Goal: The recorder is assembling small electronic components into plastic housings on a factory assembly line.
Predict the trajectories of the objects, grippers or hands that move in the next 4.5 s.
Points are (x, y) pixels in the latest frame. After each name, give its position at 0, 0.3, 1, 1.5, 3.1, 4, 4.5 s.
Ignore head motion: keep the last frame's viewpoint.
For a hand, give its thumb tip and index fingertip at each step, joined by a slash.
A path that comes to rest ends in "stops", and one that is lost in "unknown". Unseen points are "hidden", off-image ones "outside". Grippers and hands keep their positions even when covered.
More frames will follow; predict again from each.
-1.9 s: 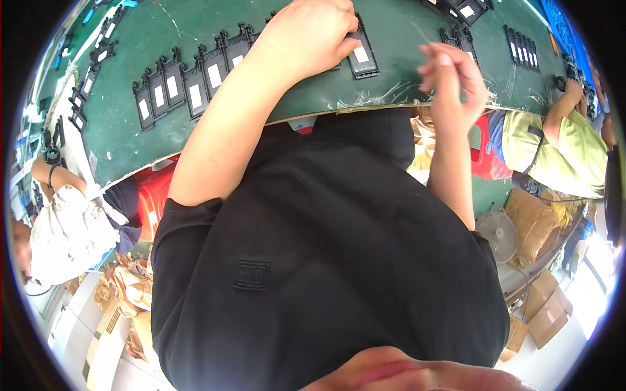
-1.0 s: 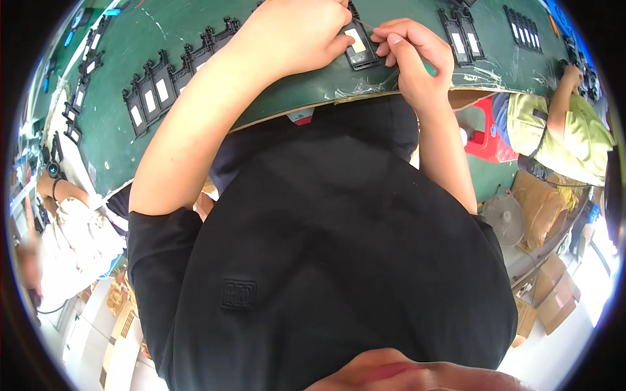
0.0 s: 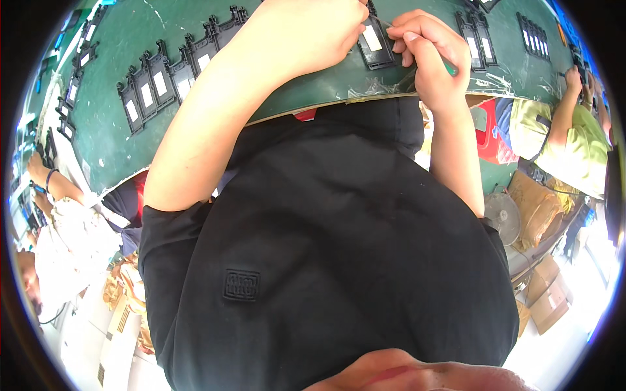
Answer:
green-handled pick tool: (419, 45) (420, 45) (411, 39) (409, 31) (413, 24) (415, 23) (410, 38)
black plastic housing with white label: (373, 39) (374, 38) (373, 38) (372, 34) (362, 32) (365, 32) (443, 7)
left hand: (366, 35)/(352, 28) (362, 30)/outside (357, 26)/outside (352, 27)/outside (363, 34)/outside (360, 35)/(353, 9) (265, 63)/(274, 26)
right hand: (411, 37)/(392, 36) (407, 36)/(389, 34) (401, 31)/(388, 38) (392, 27)/(395, 36) (400, 19)/(396, 23) (401, 13)/(394, 23) (402, 29)/(389, 31)

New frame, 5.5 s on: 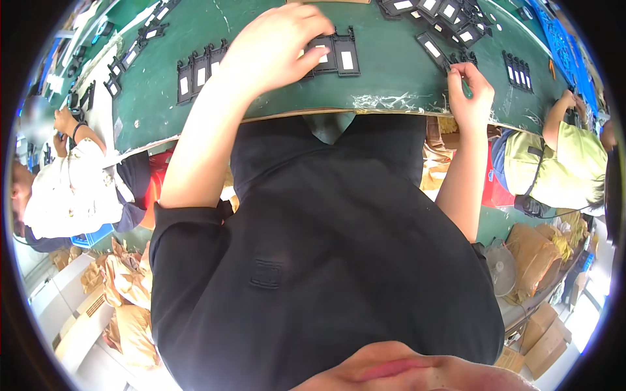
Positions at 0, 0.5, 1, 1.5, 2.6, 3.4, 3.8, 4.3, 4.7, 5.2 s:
green-handled pick tool: (462, 78) (398, 60) (392, 63) (392, 65) (394, 64) (396, 63) (395, 63) (393, 63) (387, 64) (386, 63)
black plastic housing with white label: (346, 56) (355, 60) stops
left hand: (323, 49)/(325, 32) (347, 57)/(345, 37) (351, 57)/(342, 48) stops
right hand: (455, 70)/(455, 69) (387, 52)/(381, 50) (387, 54)/(379, 55) (388, 56)/(378, 56) (390, 54)/(379, 54) (393, 54)/(381, 54) (392, 54)/(381, 54) (386, 54)/(376, 55) (380, 56)/(371, 56) (377, 54)/(367, 55)

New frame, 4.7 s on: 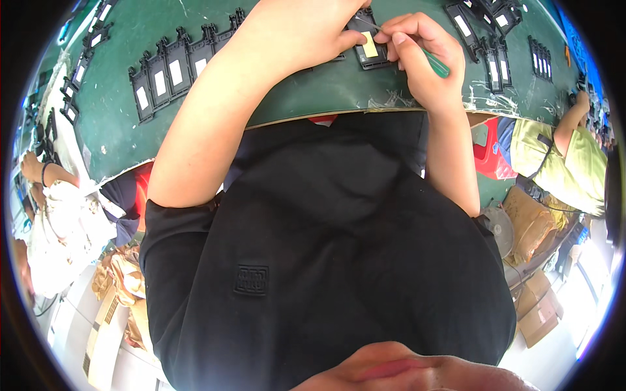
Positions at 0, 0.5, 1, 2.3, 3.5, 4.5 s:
green-handled pick tool: (411, 46) (409, 45) (411, 28) (416, 23) (415, 28) (426, 49)
black plastic housing with white label: hidden hidden hidden (331, 56) (331, 56) (329, 34)
left hand: (360, 38)/(352, 14) (360, 34)/(352, 4) (360, 33)/(353, 6) (363, 35)/(354, 3) (362, 36)/(352, 5) (328, 16)/outside
right hand: (401, 35)/(388, 35) (397, 32)/(383, 32) (400, 21)/(388, 36) (405, 12)/(388, 29) (404, 17)/(383, 31) (413, 42)/(399, 46)

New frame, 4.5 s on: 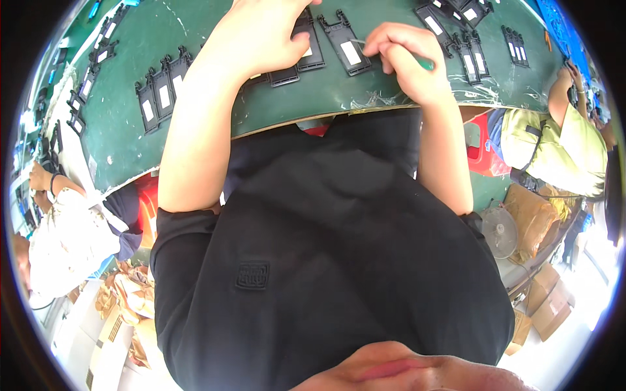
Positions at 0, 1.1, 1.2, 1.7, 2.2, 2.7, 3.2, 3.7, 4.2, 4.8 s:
black plastic housing with white label: (348, 48) (452, 50) stops
black plastic housing with white label: (309, 47) (347, 64) stops
left hand: (308, 31)/(317, 6) (346, 55)/(336, 41) (344, 58)/(335, 46) (345, 56)/(337, 45) (345, 55)/(334, 44) (346, 55)/(336, 45) (346, 56)/(335, 44) (341, 52)/(338, 28) (343, 48)/(343, 20) (343, 47)/(343, 21)
right hand: (387, 46)/(374, 52) (389, 51)/(373, 50) (390, 51)/(373, 49) (391, 51)/(372, 48) (391, 50)/(373, 47) (389, 50)/(372, 49) (387, 39)/(371, 48) (392, 45)/(373, 41) (377, 45)/(365, 41) (372, 39)/(359, 47)

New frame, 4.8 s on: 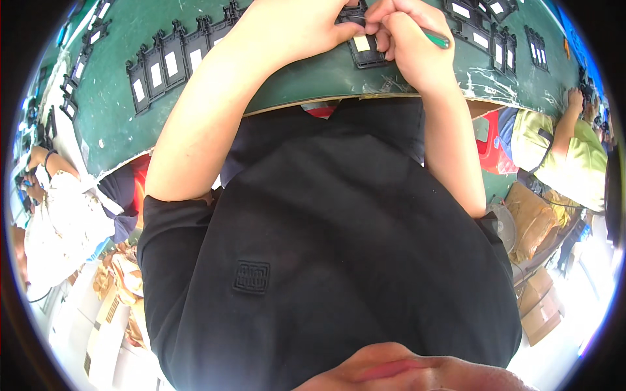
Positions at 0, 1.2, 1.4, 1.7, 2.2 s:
green-handled pick tool: (409, 29) (441, 50) (415, 45) (411, 42) (408, 44)
black plastic housing with white label: (363, 41) (452, 12) stops
left hand: (357, 25)/outside (358, 23)/outside (358, 29)/(336, 17) (354, 26)/(345, 15) (354, 30)/(345, 19)
right hand: (390, 20)/(375, 27) (425, 26)/(415, 19) (401, 24)/(386, 21) (398, 22)/(382, 22) (395, 26)/(379, 25)

